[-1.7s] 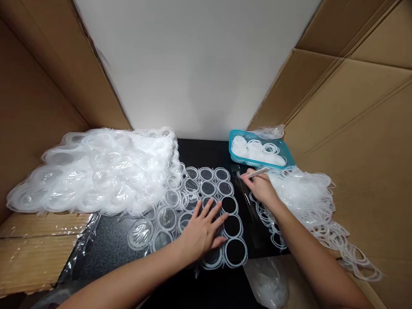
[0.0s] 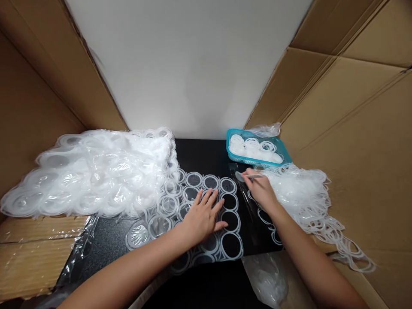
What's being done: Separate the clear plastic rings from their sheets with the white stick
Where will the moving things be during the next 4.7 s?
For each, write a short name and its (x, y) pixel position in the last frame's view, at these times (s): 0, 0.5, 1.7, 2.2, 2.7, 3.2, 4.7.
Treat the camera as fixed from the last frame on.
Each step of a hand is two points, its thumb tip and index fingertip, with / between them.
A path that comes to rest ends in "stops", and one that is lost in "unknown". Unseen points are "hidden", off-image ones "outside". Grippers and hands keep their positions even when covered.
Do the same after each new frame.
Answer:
white stick: (252, 176) (242, 176) (256, 171) (280, 163) (230, 166) (230, 166) (221, 190)
clear plastic sheet of rings: (189, 220) (188, 219) (189, 219) (197, 214) (196, 214) (196, 214) (197, 208)
left hand: (228, 225)/(224, 201) (225, 210)/(225, 194) (227, 210)/(226, 192) (234, 202)/(232, 185) (214, 200)/(214, 186) (214, 201)/(215, 186) (213, 208)/(214, 192)
right hand: (244, 175)/(245, 180) (227, 186)/(228, 186) (243, 174)/(247, 180) (258, 162)/(262, 167) (216, 180)/(218, 179) (217, 179)/(218, 178) (220, 183)/(220, 188)

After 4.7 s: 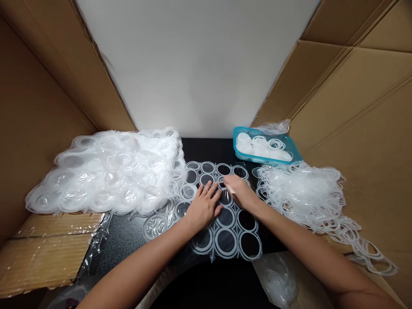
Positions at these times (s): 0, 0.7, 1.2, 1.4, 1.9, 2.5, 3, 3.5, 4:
white stick: (229, 188) (240, 190) (237, 196) (248, 189) (243, 189) (235, 216) (260, 188) (245, 192) (240, 187)
clear plastic sheet of rings: (205, 206) (206, 205) (206, 205) (206, 203) (208, 204) (207, 204) (210, 193) stops
left hand: (222, 206)/(222, 190) (221, 224)/(223, 208) (221, 224)/(224, 207) (222, 221)/(224, 205) (222, 224)/(224, 206) (222, 224)/(224, 206) (229, 206)/(229, 195) (226, 222)/(227, 210) (224, 222)/(228, 206)
right hand: (229, 181)/(228, 186) (225, 201)/(228, 203) (224, 204)/(225, 207) (241, 183)/(238, 187) (226, 200)/(230, 203) (224, 207)/(221, 209) (245, 184)/(243, 187) (234, 197)/(233, 199) (228, 198)/(230, 198)

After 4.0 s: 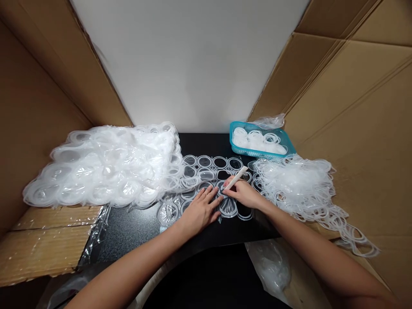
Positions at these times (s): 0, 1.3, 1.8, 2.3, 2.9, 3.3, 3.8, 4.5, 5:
white stick: (235, 179) (243, 199) (233, 223) (341, 160) (270, 185) (245, 195) (242, 198) (258, 175) (235, 178)
clear plastic sheet of rings: (205, 186) (206, 188) (206, 187) (206, 187) (221, 181) stops
left hand: (219, 212)/(223, 197) (221, 230)/(228, 214) (220, 228)/(228, 214) (227, 204)/(230, 192) (233, 196)/(231, 196) (218, 225)/(225, 211) (216, 224)/(224, 212) (221, 219)/(226, 208) (215, 211)/(220, 198)
right hand: (223, 190)/(225, 190) (228, 208)/(226, 208) (228, 211)/(222, 213) (310, 165)/(311, 167) (244, 187)/(248, 191) (227, 206)/(233, 210) (226, 207)/(231, 212) (243, 175)/(240, 178) (221, 190)/(226, 192)

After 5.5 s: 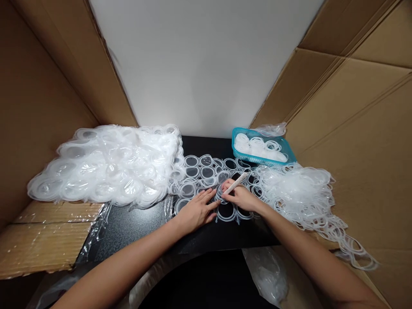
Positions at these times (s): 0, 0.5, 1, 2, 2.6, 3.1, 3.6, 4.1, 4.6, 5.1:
white stick: (235, 184) (278, 179) (313, 166) (215, 203) (222, 198) (213, 206) (255, 178) (201, 200) (206, 198) (224, 185)
left hand: (215, 214)/(220, 202) (215, 222)/(216, 197) (201, 216)/(206, 206) (200, 218)/(204, 208) (201, 212)/(204, 191) (202, 213)/(203, 192) (203, 224)/(203, 199) (183, 216)/(182, 210) (181, 217)/(184, 205) (191, 230)/(193, 214)
right hand: (222, 194)/(226, 197) (266, 174)/(263, 177) (296, 169)/(297, 169) (214, 191)/(211, 194) (205, 208)/(208, 212) (202, 210)/(202, 214) (232, 178)/(231, 181) (186, 214)/(192, 217) (200, 195)/(200, 199) (203, 186)/(203, 190)

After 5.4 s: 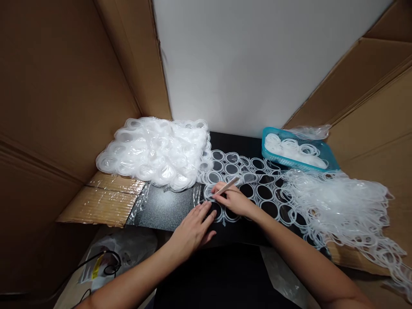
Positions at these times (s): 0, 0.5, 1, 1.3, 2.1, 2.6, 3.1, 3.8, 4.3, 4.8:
white stick: (227, 187) (222, 186) (284, 174) (262, 174) (270, 169) (216, 175) (213, 183) (217, 179) (217, 191) (240, 167)
clear plastic sheet of rings: (248, 187) (247, 188) (252, 188) (253, 186) (242, 189) (238, 193) stops
left hand: (213, 231)/(217, 213) (211, 227)/(214, 212) (206, 195)/(212, 187) (185, 151)/(193, 151) (208, 187)/(206, 175) (207, 210)/(210, 198) (207, 209)/(211, 200) (204, 211)/(211, 203) (203, 212)/(211, 204) (208, 207)/(213, 201)
right hand: (213, 194)/(214, 198) (212, 195)/(214, 198) (253, 168)/(252, 174) (237, 179)/(243, 185) (246, 164)/(250, 168) (205, 187)/(207, 190) (204, 192)/(207, 195) (206, 190)/(207, 192) (206, 193)/(208, 197) (228, 170)/(229, 175)

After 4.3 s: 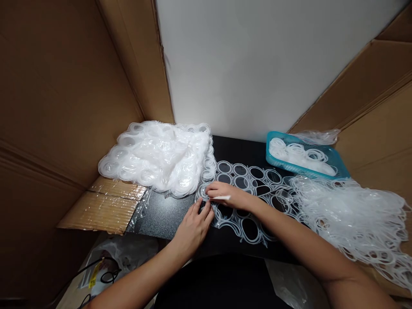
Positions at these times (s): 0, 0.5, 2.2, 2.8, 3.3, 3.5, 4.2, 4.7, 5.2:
white stick: (220, 198) (244, 174) outside (275, 181) (260, 190) (258, 198) (258, 175) stops
left hand: (206, 219)/(213, 211) (211, 215)/(215, 208) (251, 226)/(251, 219) (241, 210)/(244, 204) (235, 215)/(240, 205) (233, 215)/(241, 204) (239, 206)/(240, 188) unknown
right hand: (209, 200)/(211, 204) (232, 177)/(232, 181) (397, 196)/(407, 205) (252, 188)/(255, 192) (245, 197)/(246, 199) (244, 202)/(244, 205) (244, 181)/(244, 183) stops

